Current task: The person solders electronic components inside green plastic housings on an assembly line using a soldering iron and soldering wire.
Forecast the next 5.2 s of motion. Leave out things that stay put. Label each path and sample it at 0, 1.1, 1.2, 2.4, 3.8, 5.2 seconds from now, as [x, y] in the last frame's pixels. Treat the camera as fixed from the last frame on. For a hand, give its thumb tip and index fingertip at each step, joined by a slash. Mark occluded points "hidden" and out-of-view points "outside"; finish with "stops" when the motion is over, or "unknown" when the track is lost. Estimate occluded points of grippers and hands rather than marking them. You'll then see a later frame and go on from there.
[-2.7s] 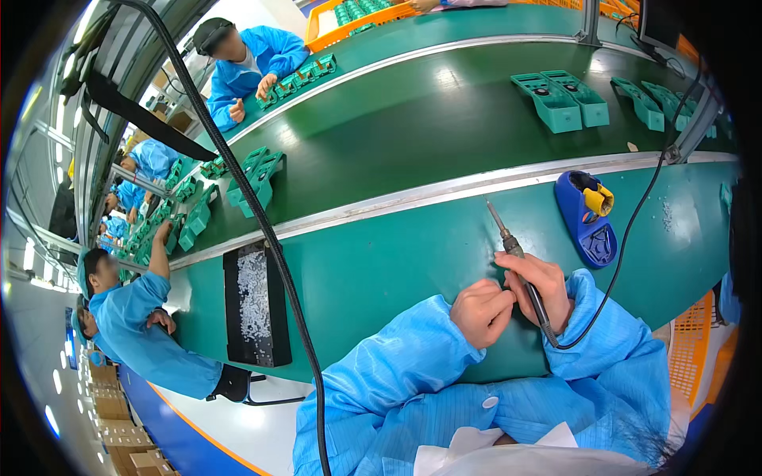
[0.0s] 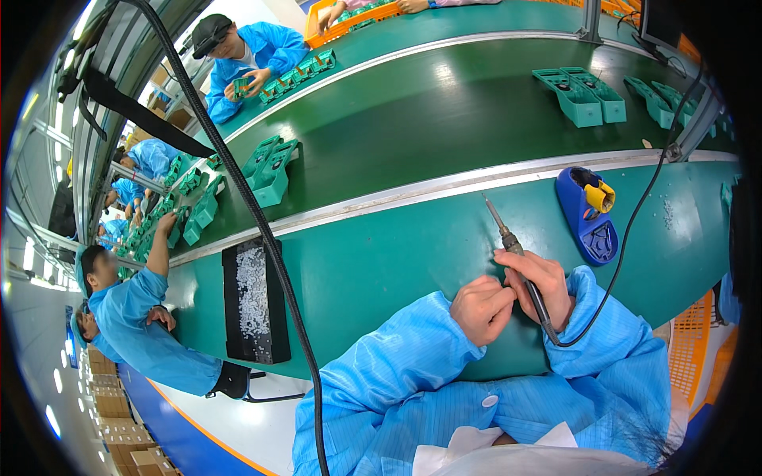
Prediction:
soldering iron: [520, 262] [520, 262] [520, 262] [513, 261] [511, 253] [508, 252]
green housing with white-centered speaker: [273, 173] [273, 173] [273, 173] [273, 173] [273, 173] [331, 159]
green housing with gray-centered speaker: [258, 161] [258, 161] [258, 161] [258, 161] [258, 161] [299, 158]

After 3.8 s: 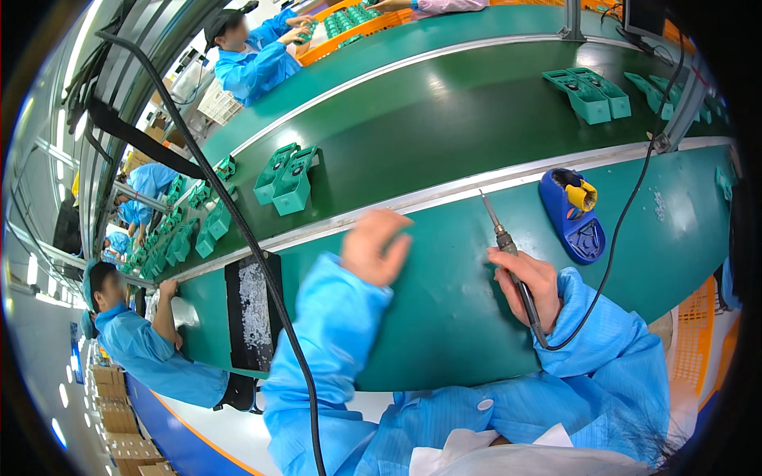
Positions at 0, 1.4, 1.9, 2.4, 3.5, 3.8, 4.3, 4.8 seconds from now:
soldering iron: [514, 262] [511, 260] [535, 252] [585, 245] [560, 269] stops
green housing with white-centered speaker: [294, 181] [330, 174] [438, 201] [496, 268] [488, 257] stops
green housing with gray-centered speaker: [274, 174] [297, 174] [392, 224] [441, 264] [427, 265] stops
left hand: [401, 240]/[403, 223] [322, 196]/[310, 190] [423, 265]/[412, 253] [479, 334]/[477, 302] [492, 321]/[492, 299] stops
right hand: [505, 274]/[495, 255] [503, 276]/[491, 256] [521, 254]/[515, 236] [558, 246]/[564, 211] [523, 270]/[525, 261] [519, 269]/[521, 262] stops

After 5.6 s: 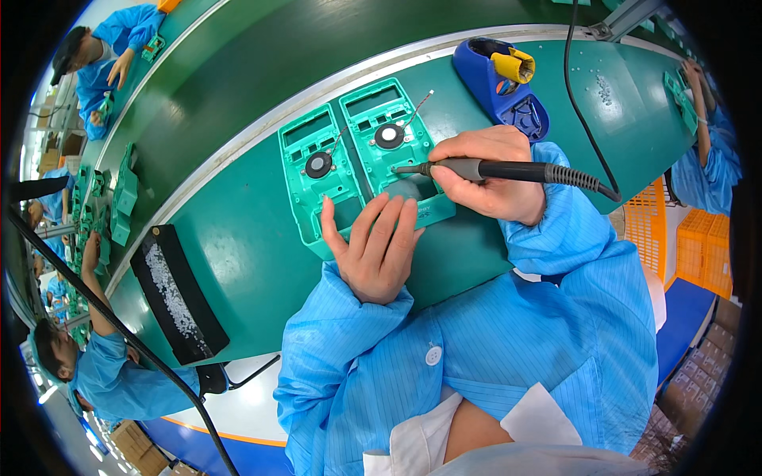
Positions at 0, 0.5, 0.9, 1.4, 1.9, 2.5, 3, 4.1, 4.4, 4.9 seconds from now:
soldering iron: [486, 169] [486, 171] [507, 145] [419, 162] [401, 168] [402, 168] [403, 165] [400, 183] [401, 185] [419, 161]
left hand: [416, 229]/[410, 204] [416, 229]/[409, 203] [417, 241]/[396, 212] [356, 252]/[340, 227] stops
right hand: [437, 171]/[440, 163] [437, 170]/[439, 164] [453, 148]/[451, 137] [360, 191]/[358, 174] [352, 200]/[345, 176] [352, 201]/[345, 176] [352, 198]/[349, 178] [351, 210]/[346, 185] [351, 212]/[346, 188] [359, 190]/[352, 166]

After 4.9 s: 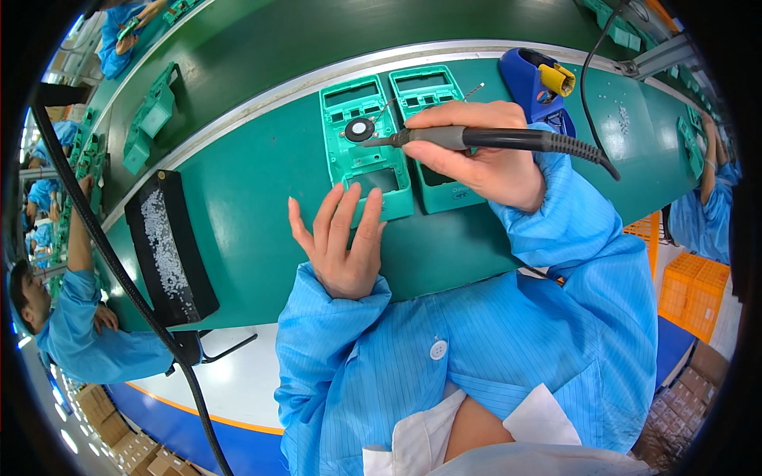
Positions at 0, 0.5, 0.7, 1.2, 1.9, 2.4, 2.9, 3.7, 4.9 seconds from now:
soldering iron: [476, 138] [558, 119] [568, 112] [607, 123] [577, 124] [558, 134] [556, 130] [552, 130] [503, 180]
green housing with white-centered speaker: [430, 98] [430, 98] [448, 129] [419, 17] outside stops
green housing with gray-centered speaker: [363, 145] [363, 145] [366, 141] [334, 17] outside stops
green housing with white-centered speaker: [157, 102] [157, 102] [157, 102] [157, 102] [157, 102] [170, 75] [171, 93] [224, 118] [404, 152]
green housing with gray-centered speaker: [137, 145] [137, 145] [137, 145] [137, 145] [137, 145] [137, 112] [144, 115] [176, 154] [337, 175]
left hand: [379, 222]/[375, 193] [411, 222]/[409, 171] [429, 215]/[429, 170] [393, 81]/[390, 54] [225, 68]/[204, 42] [195, 112]/[179, 99] [192, 113]/[173, 116] [292, 154]/[253, 151] [424, 238]/[415, 217]
right hand: [413, 154]/[410, 130] [524, 124]/[530, 84] [545, 115]/[553, 80] [595, 123]/[599, 89] [563, 136]/[571, 98] [536, 141]/[546, 103] [546, 138]/[548, 106] [531, 124]/[530, 90] [445, 173]/[451, 168]

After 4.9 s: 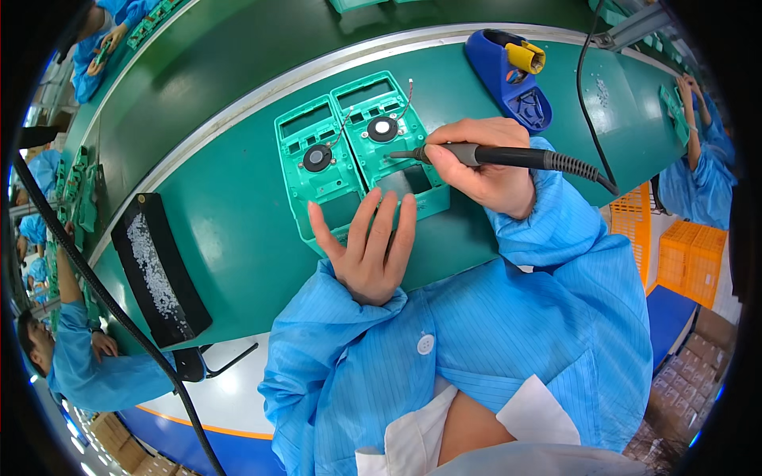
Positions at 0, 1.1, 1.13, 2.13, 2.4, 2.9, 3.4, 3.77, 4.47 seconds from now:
soldering iron: [486, 155] [479, 152] [479, 152] [480, 164] [479, 163] [478, 161] [475, 148] [418, 168] [412, 170]
left hand: [413, 222]/[402, 201] [395, 222]/[404, 199] [395, 222]/[404, 199] unknown
right hand: [428, 154]/[433, 148] [426, 151]/[429, 147] [426, 151]/[428, 147] [427, 162]/[432, 156] [425, 161]/[431, 154] [426, 156]/[431, 149] [409, 163]/[411, 141] [365, 205]/[359, 168] [358, 207]/[354, 170]

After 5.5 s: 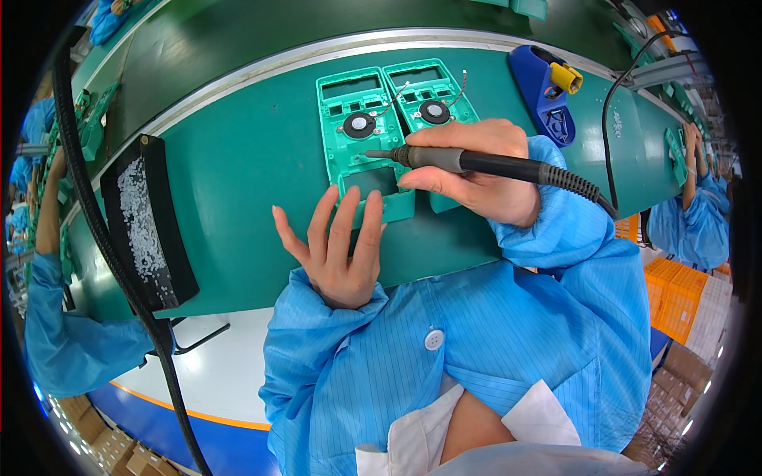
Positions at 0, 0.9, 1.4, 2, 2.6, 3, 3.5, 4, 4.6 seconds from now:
soldering iron: [470, 162] [456, 168] [456, 169] [558, 130] [601, 128] [604, 133] [581, 130] [528, 134] [503, 141]
green housing with white-centered speaker: [433, 112] [433, 112] [433, 112] [433, 112] [464, 136] outside outside stops
green housing with gray-centered speaker: [363, 142] [363, 142] [363, 142] [363, 142] [385, 138] outside outside stops
right hand: [409, 185]/[413, 147] [395, 193]/[398, 155] [396, 189]/[399, 154] [518, 137]/[526, 95] [585, 125]/[589, 93] [592, 140]/[600, 106] [567, 143]/[572, 105] [510, 147]/[508, 119] [483, 145]/[475, 119]

